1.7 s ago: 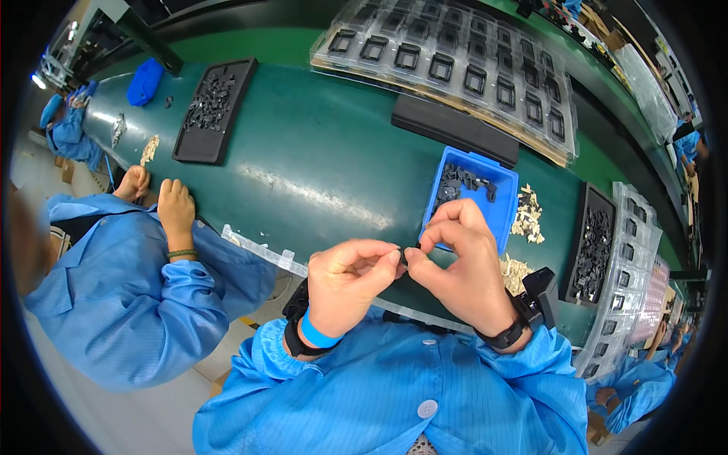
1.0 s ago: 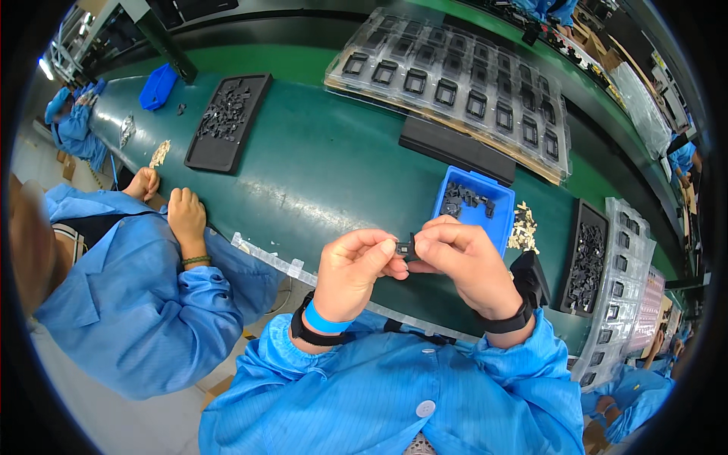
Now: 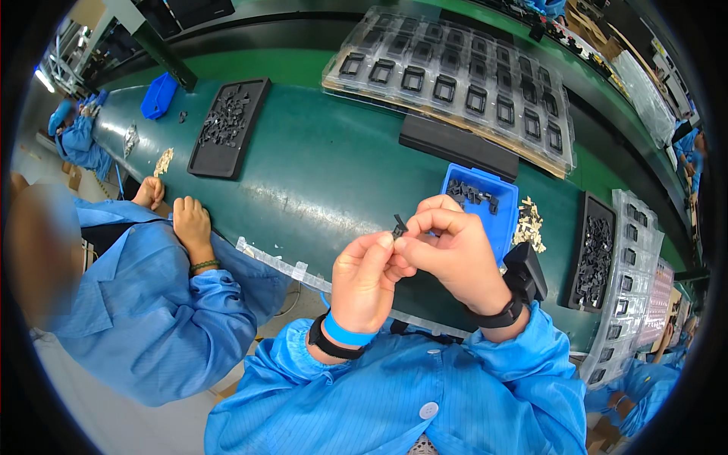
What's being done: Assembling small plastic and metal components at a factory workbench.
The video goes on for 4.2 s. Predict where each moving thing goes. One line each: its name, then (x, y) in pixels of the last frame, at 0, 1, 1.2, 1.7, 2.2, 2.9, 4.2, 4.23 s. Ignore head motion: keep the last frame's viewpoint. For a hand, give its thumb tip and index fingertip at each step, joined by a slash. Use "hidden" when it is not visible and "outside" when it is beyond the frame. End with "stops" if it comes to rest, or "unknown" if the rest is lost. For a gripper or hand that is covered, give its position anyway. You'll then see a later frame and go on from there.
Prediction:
small black plastic part: (399, 230) (439, 259) hidden hidden hidden hidden hidden hidden
left hand: (379, 241)/(392, 239) (426, 270)/(429, 264) (442, 280)/(446, 256) (454, 288)/(455, 281) (470, 286)/(469, 281) (474, 288)/(451, 290) (480, 281)/(458, 281) (481, 280)/(459, 280)
right hand: (403, 242)/(403, 242) (462, 237)/(443, 258) (481, 272)/(481, 272) (593, 268)/(587, 259) (544, 271)/(540, 271) (542, 265)/(538, 267) (597, 215)/(604, 210) (596, 218)/(604, 214)

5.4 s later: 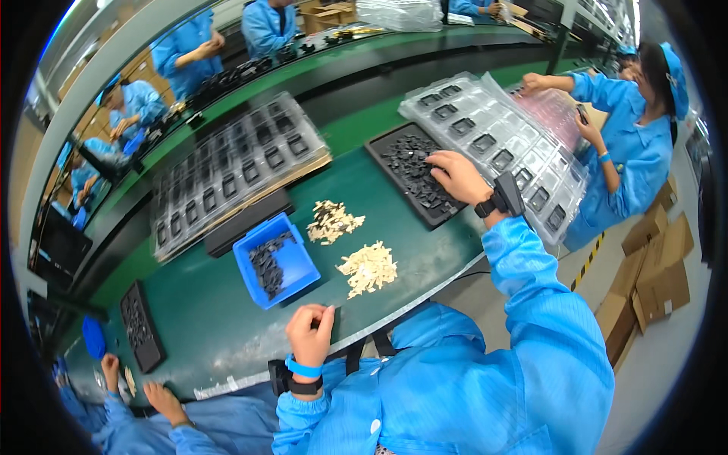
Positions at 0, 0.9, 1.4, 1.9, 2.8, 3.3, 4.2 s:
left hand: (329, 312)/(322, 324) (339, 320)/(330, 327) (330, 318)/(323, 326) (151, 337)/(150, 347) (183, 335)/(183, 333) (183, 344)/(180, 340) (162, 325)/(161, 322)
right hand: (436, 175)/(430, 163) (426, 177)/(426, 161) (425, 155)/(425, 139) (413, 161)/(418, 144) (452, 153)/(446, 149) (411, 174)/(408, 157) (420, 146)/(417, 131)

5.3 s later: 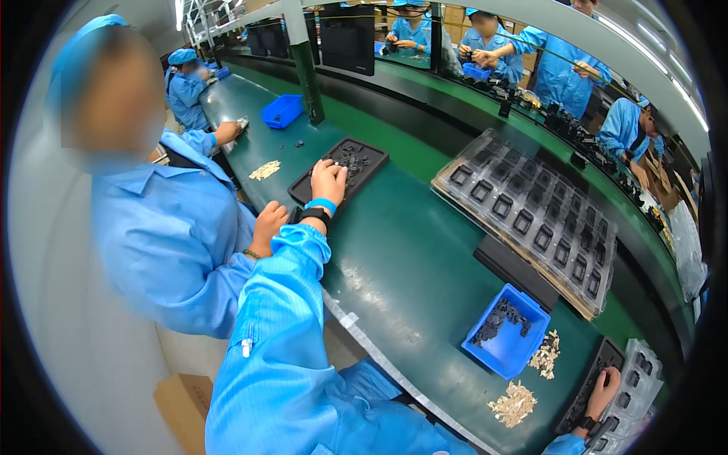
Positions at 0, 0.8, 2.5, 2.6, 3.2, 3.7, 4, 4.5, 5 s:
black adhesive strip: hidden hidden hidden hidden hidden hidden (552, 370) (501, 413) (503, 413)
left hand: (345, 172)/(342, 172) (372, 250)/(368, 253) (364, 241)/(361, 245) (366, 242)/(364, 245) (370, 246)/(367, 249) (441, 352)/(448, 332) (442, 349)/(444, 323) (495, 412)/(495, 409) (492, 417)/(494, 414)
right hand: (606, 379)/(608, 375) (596, 390)/(608, 385) (585, 401)/(603, 393) (586, 404)/(604, 396) (585, 403)/(595, 396) (546, 379)/(552, 378) (551, 377)/(556, 372) (507, 417)/(521, 401) (509, 419)/(511, 416)

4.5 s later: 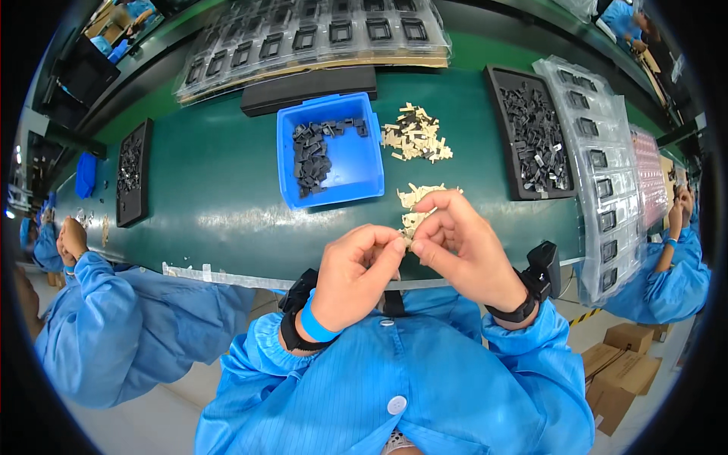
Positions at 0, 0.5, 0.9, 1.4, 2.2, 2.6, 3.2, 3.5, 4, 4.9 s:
black adhesive strip: (409, 242) (409, 242) hidden hidden (404, 256) (415, 261) (413, 260) (418, 248) (476, 199) (473, 199)
cream backing paper strip: hidden hidden hidden hidden (400, 251) (409, 263) (406, 263) (401, 255) hidden hidden
left hand: (400, 247)/(402, 242) (402, 255)/(402, 250) (401, 260)/(405, 253) (398, 260)/(399, 254) (391, 249)/(399, 262) (404, 270)/(399, 259) (403, 267)/(397, 259) (395, 255)/(387, 253) (392, 226)/(398, 215) (323, 174)/(320, 163)
right hand: (420, 243)/(420, 211) (422, 245)/(422, 240) (420, 253)/(421, 250) (417, 253)/(418, 249) (415, 255)/(413, 249) (414, 261)/(416, 258) (409, 263)/(415, 256) (423, 248)/(431, 243) (470, 211)/(477, 207) (474, 214)/(478, 207)

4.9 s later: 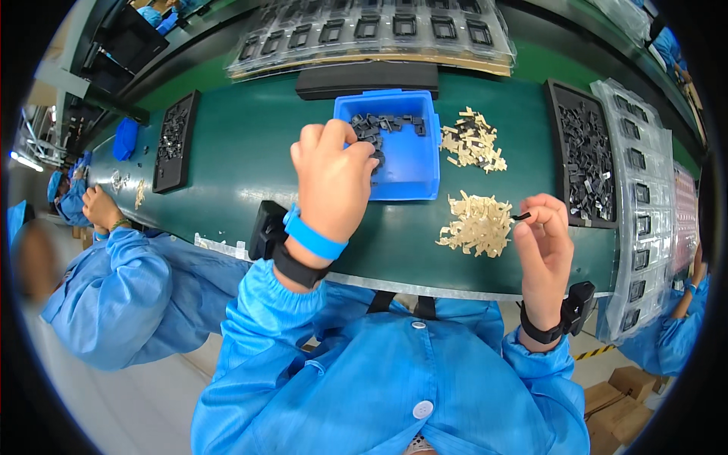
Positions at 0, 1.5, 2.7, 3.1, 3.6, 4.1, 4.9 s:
small black plastic part: hidden (391, 154) (408, 250) (421, 278) (427, 250) (421, 241) (431, 249)
black adhesive strip: (521, 216) (494, 227) (446, 225) (436, 237) (457, 226) (447, 239) (441, 243)
left hand: (373, 167)/(372, 156) (389, 162)/(385, 148) (409, 258)/(413, 214) (418, 273)/(421, 233) (413, 262)/(423, 243) (409, 250)/(416, 236) (413, 258)/(416, 246)
right hand: (519, 231)/(525, 225) (494, 240)/(500, 234) (439, 260)/(450, 226) (425, 288)/(431, 240) (427, 262)/(449, 225) (447, 253)/(453, 243) (444, 261)/(454, 257)

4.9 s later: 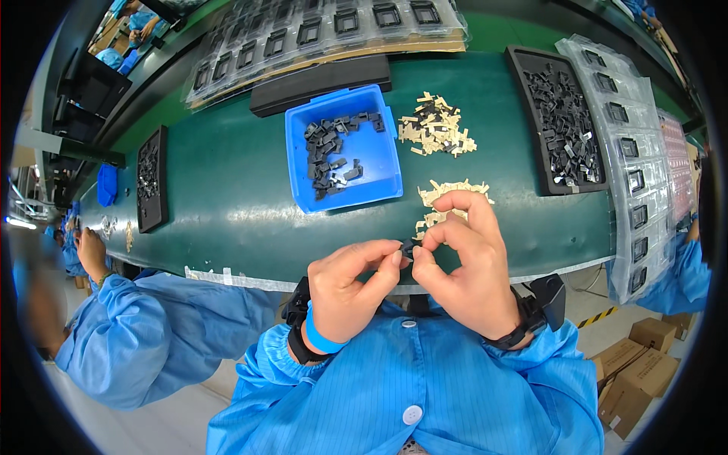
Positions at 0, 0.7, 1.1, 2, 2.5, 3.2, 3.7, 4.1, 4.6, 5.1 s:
small black plastic part: (407, 249) (406, 248) (408, 250) (410, 249) (405, 250) (399, 228) (411, 245) (409, 242) hidden hidden
black adhesive strip: (416, 241) (415, 240) (416, 241) (419, 237) (410, 235) (398, 216) hidden hidden hidden hidden
left hand: (391, 260)/(392, 248) (393, 260)/(391, 248) (394, 259)/(394, 248) (394, 255)/(400, 244) (383, 255)/(398, 242) (376, 246)/(393, 234) (393, 260)/(394, 236) (401, 256)/(405, 221) (405, 259)/(406, 235) (430, 265)/(416, 262)
right hand: (422, 259)/(432, 254) (422, 258)/(432, 252) (422, 258)/(434, 251) (423, 252)/(415, 250) (423, 247)/(413, 258) (403, 244)/(404, 241) (423, 236)/(416, 243) (416, 230)/(413, 242) (571, 123)/(556, 118) (477, 143)/(480, 138)

